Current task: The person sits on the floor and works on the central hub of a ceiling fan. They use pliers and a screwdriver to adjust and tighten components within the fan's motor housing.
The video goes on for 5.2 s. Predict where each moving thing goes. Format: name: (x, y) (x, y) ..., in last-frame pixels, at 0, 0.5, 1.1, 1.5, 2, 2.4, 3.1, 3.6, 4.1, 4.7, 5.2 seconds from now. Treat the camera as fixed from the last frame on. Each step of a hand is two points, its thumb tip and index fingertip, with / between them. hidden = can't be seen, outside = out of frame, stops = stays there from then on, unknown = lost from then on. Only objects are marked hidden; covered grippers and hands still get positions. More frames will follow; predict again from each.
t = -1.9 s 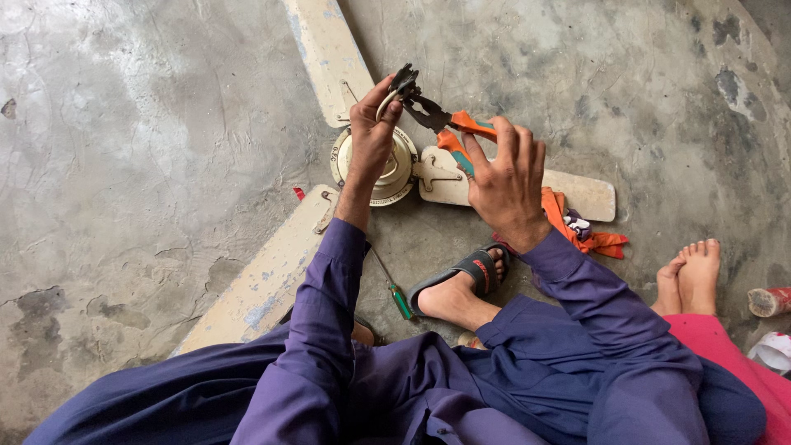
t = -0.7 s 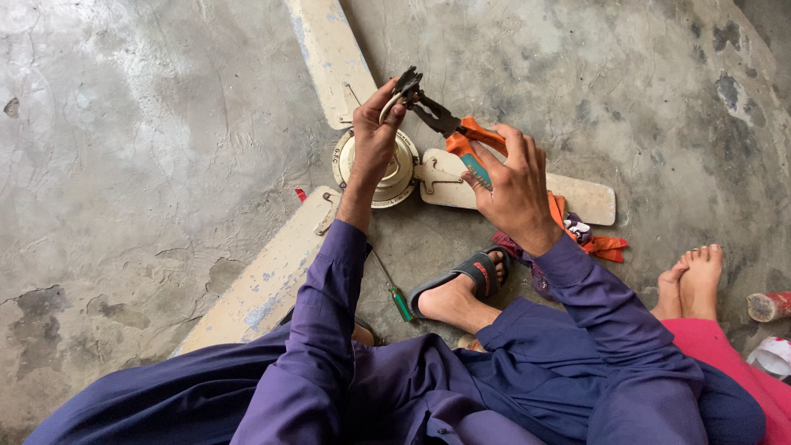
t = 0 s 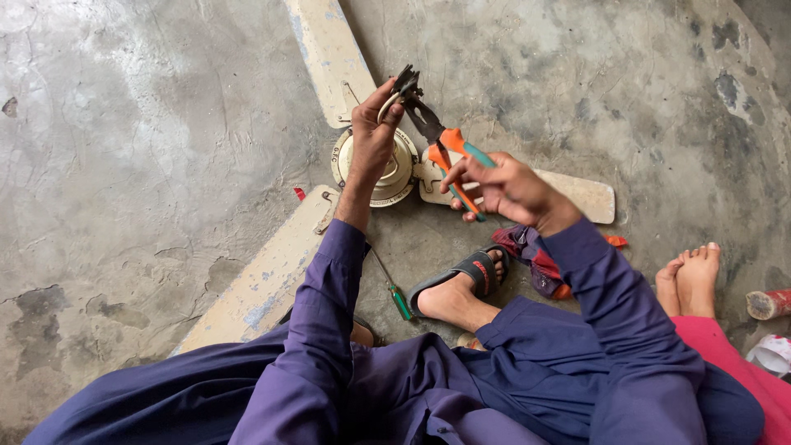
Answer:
orange and teal pliers: (445, 146) (453, 133) (445, 148) (456, 131) (449, 145) (454, 138) (454, 130) (452, 134) (449, 142) stops
right hand: (448, 178)/(453, 183) (457, 177)/(465, 139) (466, 174)/(444, 173) (462, 177)/(470, 139) (457, 177)/(448, 170) (455, 182)/(462, 151) (490, 163)/(470, 133) (463, 174)/(472, 162) (455, 175)/(463, 193) (454, 175)/(460, 159) (455, 175)/(451, 167)

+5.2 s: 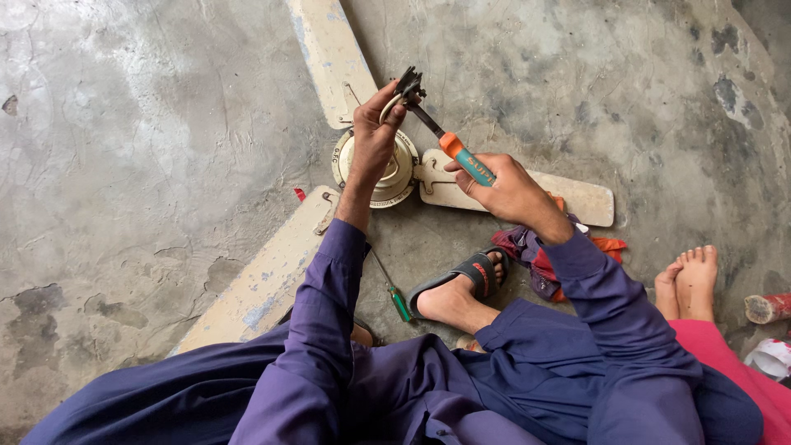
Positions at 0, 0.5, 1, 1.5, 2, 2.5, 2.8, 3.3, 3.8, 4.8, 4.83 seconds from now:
orange and teal pliers: (450, 143) (449, 146) (453, 143) (451, 144) (452, 149) (453, 144) (449, 154) (440, 239) (448, 250) stops
green-handled screwdriver: (389, 283) (389, 283) (389, 283) (389, 283) (389, 283) (389, 283) (389, 283) (389, 283) (392, 289) (570, 204) (577, 196)
left hand: (406, 105)/(405, 78) (406, 104)/(405, 78) (404, 105)/(405, 76) (407, 105)/(406, 77) (405, 105)/(406, 77) (404, 106)/(405, 78) (402, 104)/(403, 79) (413, 113)/(399, 85) (418, 97)/(387, 46) (420, 89)/(416, 55) (420, 89)/(416, 56)
right hand: (456, 177)/(452, 169) (461, 170)/(455, 192) (456, 178)/(451, 170) (452, 176)/(450, 173) (452, 183)/(445, 169) (448, 178)/(452, 174) (467, 183)/(460, 193) (455, 252)/(451, 230) (386, 296)/(398, 275) (557, 209)/(563, 183) (562, 205)/(570, 179)

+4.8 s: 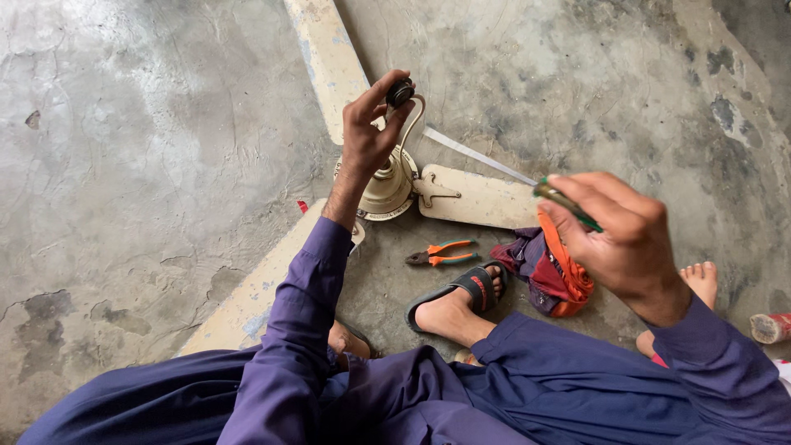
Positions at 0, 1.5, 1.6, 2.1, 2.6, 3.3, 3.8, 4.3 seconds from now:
green-handled screwdriver: (519, 177) (497, 155) (497, 154) (494, 155) (493, 160) (493, 166) stops
right hand: (542, 207)/(548, 182) (538, 187)/(532, 176) (538, 187)/(532, 176) (537, 189)/(530, 177) (536, 197)/(529, 190) (528, 202)/(538, 185) (518, 207)/(516, 197) (535, 204)/(517, 199)

